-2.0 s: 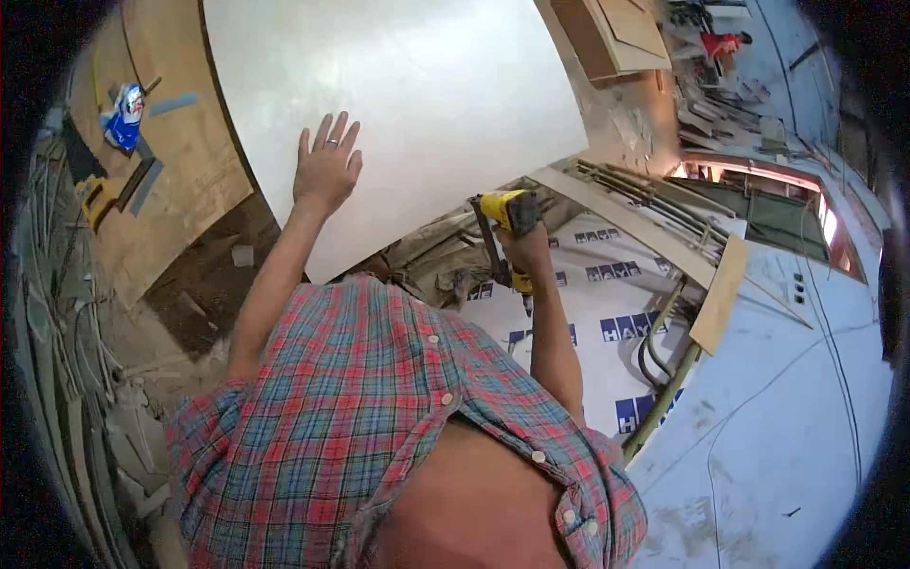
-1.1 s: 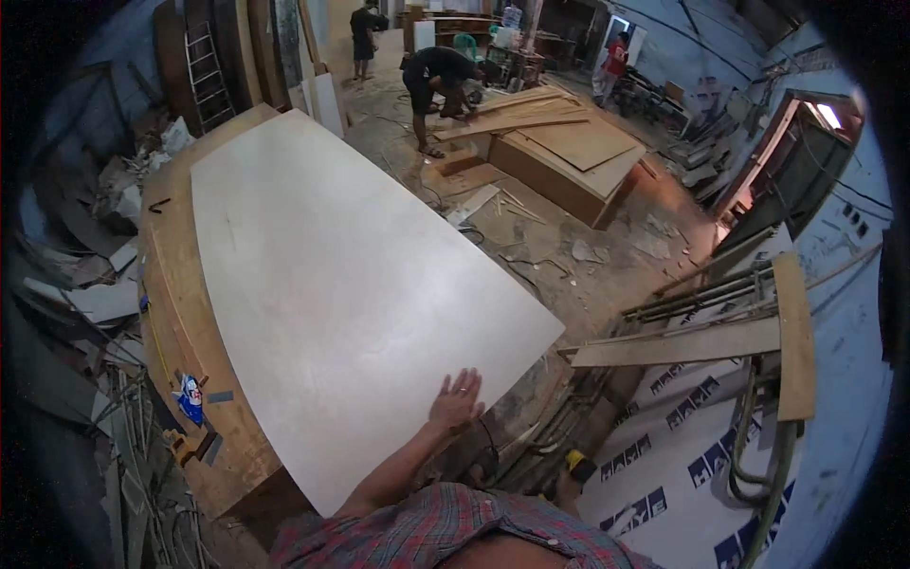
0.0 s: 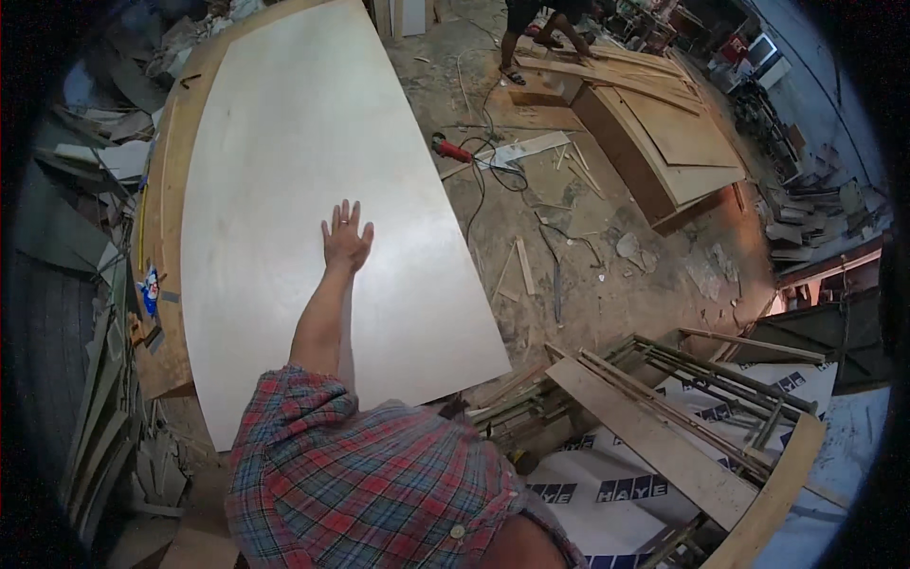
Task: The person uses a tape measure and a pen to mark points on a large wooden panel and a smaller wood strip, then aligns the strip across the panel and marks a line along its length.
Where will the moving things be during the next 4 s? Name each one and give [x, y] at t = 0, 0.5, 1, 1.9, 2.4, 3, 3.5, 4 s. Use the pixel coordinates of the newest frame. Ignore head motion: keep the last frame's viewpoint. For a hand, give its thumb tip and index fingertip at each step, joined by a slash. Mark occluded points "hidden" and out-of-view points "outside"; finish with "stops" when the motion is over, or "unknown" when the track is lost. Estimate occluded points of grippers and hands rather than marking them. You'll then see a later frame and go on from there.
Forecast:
yellow nail gun: [523, 461] [563, 389] [581, 336] [424, 296] [400, 312] [376, 299] [349, 315] [349, 315]
right hand: [520, 448]/[524, 450] [554, 393]/[560, 396] [575, 347]/[581, 345] [437, 292]/[410, 265] [414, 329]/[397, 287] [397, 318]/[384, 276] [296, 306]/[296, 269] [239, 355]/[231, 324]

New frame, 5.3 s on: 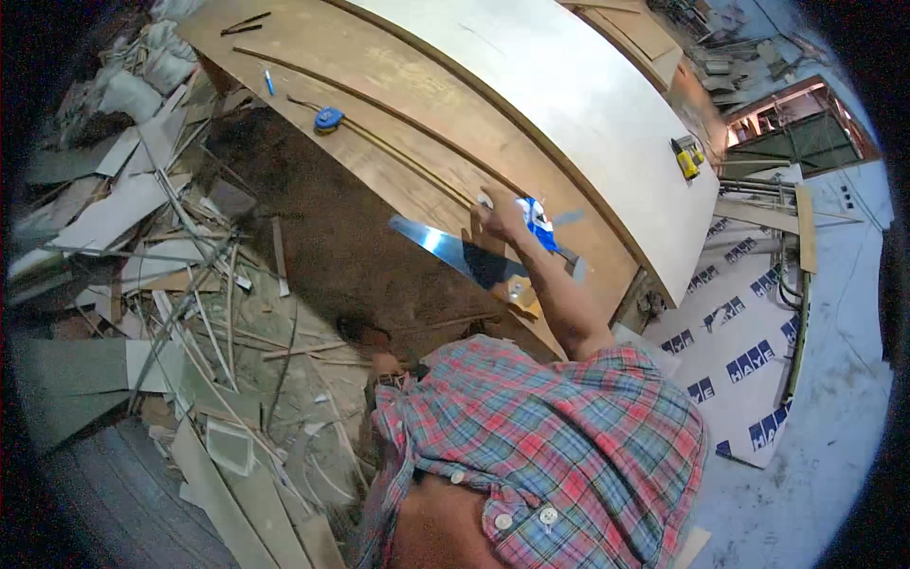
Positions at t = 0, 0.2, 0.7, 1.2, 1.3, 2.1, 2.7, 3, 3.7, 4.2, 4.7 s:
blue and white pen: [269, 83] [269, 83] [269, 83] [269, 83] [269, 83] [438, 138] [603, 170] stops
left hand: [372, 405]/[375, 411] [331, 390]/[337, 396] [257, 343]/[261, 350] [252, 106]/[241, 99] [261, 87]/[246, 79] [407, 130]/[433, 91] [375, 124]/[396, 90] [375, 127]/[397, 91] [375, 127]/[400, 91] stops
right hand: [471, 195]/[479, 175] [460, 197]/[468, 183] [476, 201]/[484, 200] [377, 159]/[393, 145] [365, 155]/[383, 141] [424, 116]/[417, 121] [600, 155]/[589, 159] stops

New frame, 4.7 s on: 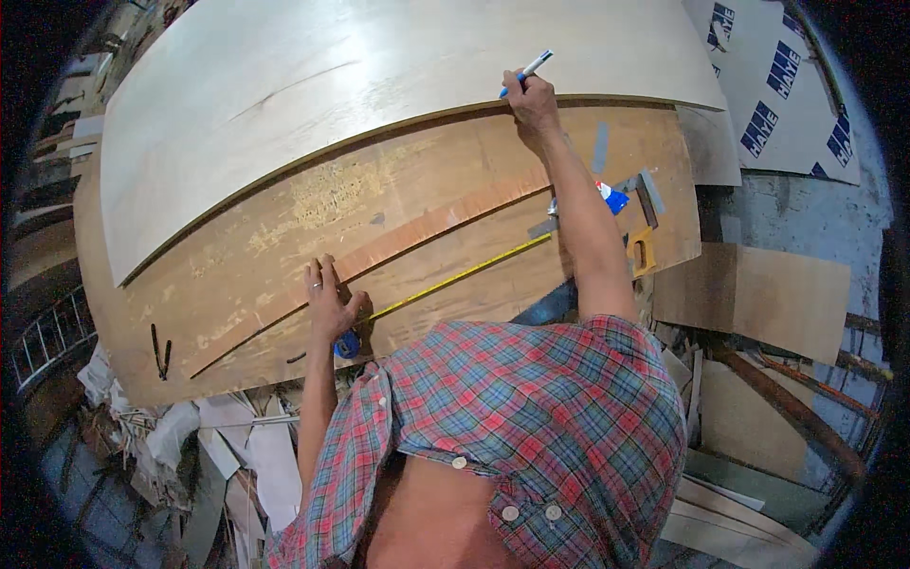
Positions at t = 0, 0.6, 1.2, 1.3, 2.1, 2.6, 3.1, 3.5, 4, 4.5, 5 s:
blue and white pen: [526, 74] [489, 157] [212, 202] [202, 202] [200, 208] [201, 206] [200, 209] [197, 211] [262, 239] [412, 406] [487, 415]
long thin wood strip: [370, 256] [370, 256] [370, 256] [370, 256] [370, 256] [370, 256] [370, 256] [370, 256] [370, 256] [370, 256] [333, 237]
left hand: [359, 291]/[327, 251] [359, 282]/[326, 250] [218, 280]/[199, 279] [213, 272]/[194, 274] [210, 270]/[188, 273] unknown
right hand: [505, 69]/[507, 83] [465, 140]/[466, 148] [218, 197]/[219, 189] [210, 196]/[211, 189] [210, 206]/[217, 198] [212, 205]/[216, 201] [211, 207]/[216, 202] [206, 210]/[213, 204] [282, 220]/[288, 218] [423, 361]/[429, 352] [479, 393]/[479, 393]

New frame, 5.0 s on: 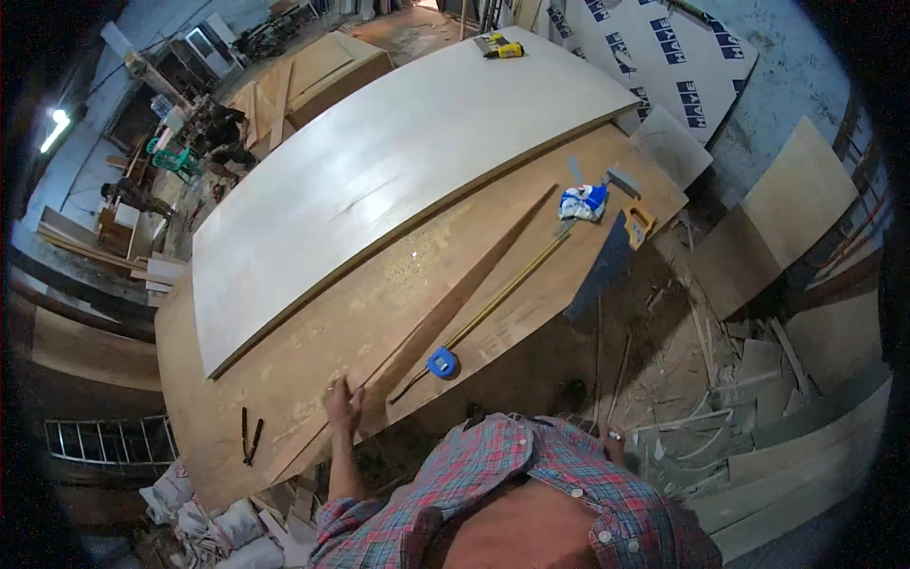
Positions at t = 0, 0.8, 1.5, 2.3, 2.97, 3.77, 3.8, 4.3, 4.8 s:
blue and white pen: [614, 435] [693, 365] hidden hidden [726, 179] hidden hidden hidden [544, 61]
long thin wood strip: [422, 337] [401, 246] [361, 212] stops
left hand: [362, 387]/[347, 374] [428, 245]/[417, 262] [558, 193]/[546, 184] [561, 189]/[551, 203] [558, 162]/[546, 170] [568, 131]/[556, 137] [567, 131]/[556, 138] [547, 158]/[552, 173] [540, 152]/[549, 168]
right hand: [599, 423]/[599, 426] [685, 348]/[680, 356] [682, 356]/[677, 363] [740, 320]/[736, 328] [713, 174]/[712, 179] [628, 94]/[629, 98] [625, 91]/[627, 96] [585, 75]/[590, 80] [540, 67]/[542, 68]

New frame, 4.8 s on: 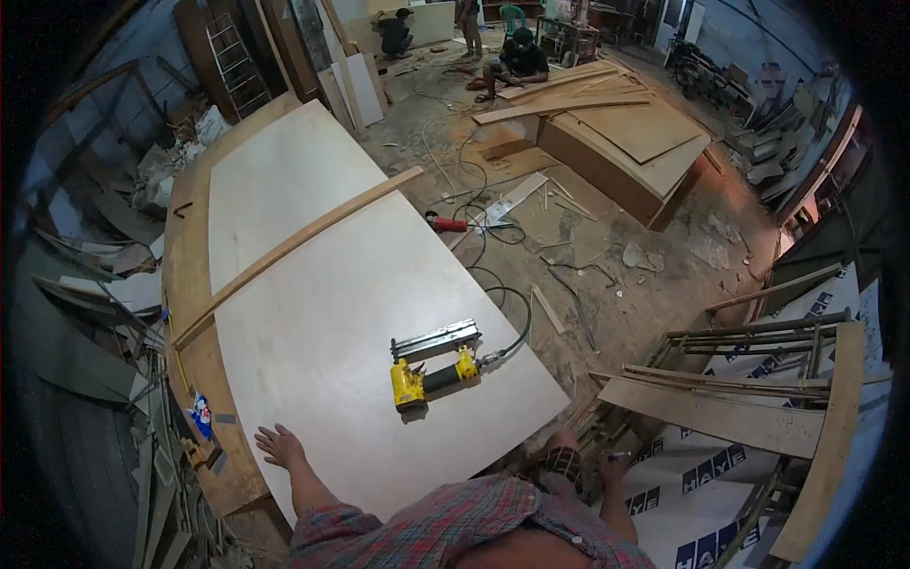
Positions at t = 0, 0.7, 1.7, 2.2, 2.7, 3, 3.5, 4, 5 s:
blue and white pen: [617, 457] [634, 317] [631, 277] [548, 186] [430, 172] [423, 188] [389, 162] [404, 194] [393, 209]
long thin wood strip: [289, 246] [289, 246] [289, 246] [289, 246] [324, 269] [333, 291] [334, 343] [336, 354] hidden
left hand: [277, 422]/[260, 425] [347, 434]/[324, 435] [387, 456]/[369, 459] [359, 335]/[339, 349] [387, 251]/[364, 263] [373, 249]/[357, 277] [401, 248]/[376, 276] [417, 280]/[399, 298] [419, 277]/[402, 290]
right hand: [601, 451]/[607, 453] [623, 317]/[627, 324] [619, 280]/[621, 288] [532, 196]/[532, 201] [420, 180]/[419, 187] [423, 195]/[420, 203] [384, 170]/[382, 180] [403, 205]/[402, 211] [405, 221]/[409, 221]

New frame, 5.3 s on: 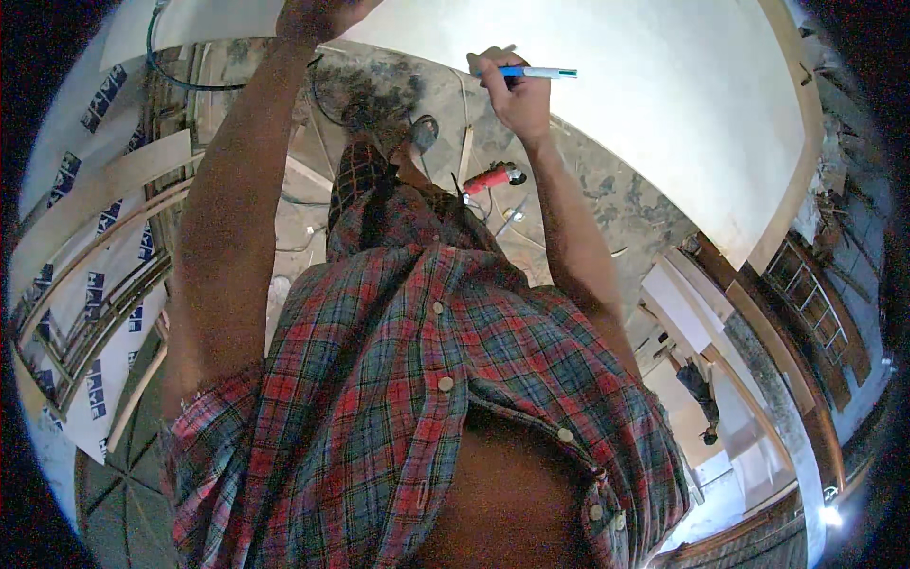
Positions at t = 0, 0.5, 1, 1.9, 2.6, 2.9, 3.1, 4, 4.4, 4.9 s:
blue and white pen: [528, 73] [527, 71] [527, 72] [505, 271] [512, 306] [577, 318] [619, 292] [704, 209] stops
long thin wood strip: hidden hidden hidden outside [651, 31] [677, 42] [697, 45] [665, 55] [635, 66] [633, 70]
left hand: outside outside outside outside [624, 133]/[640, 95] [653, 136]/[665, 104] [665, 141]/[677, 110] [665, 135]/[670, 102] stops
right hand: [480, 59]/[480, 67] [478, 58]/[480, 68] [479, 58]/[480, 67] [496, 256]/[489, 262] [518, 288]/[509, 289] [585, 299]/[578, 294] [624, 271]/[618, 265] [693, 203]/[688, 205] [694, 205]/[689, 202] [690, 199]/[686, 196]

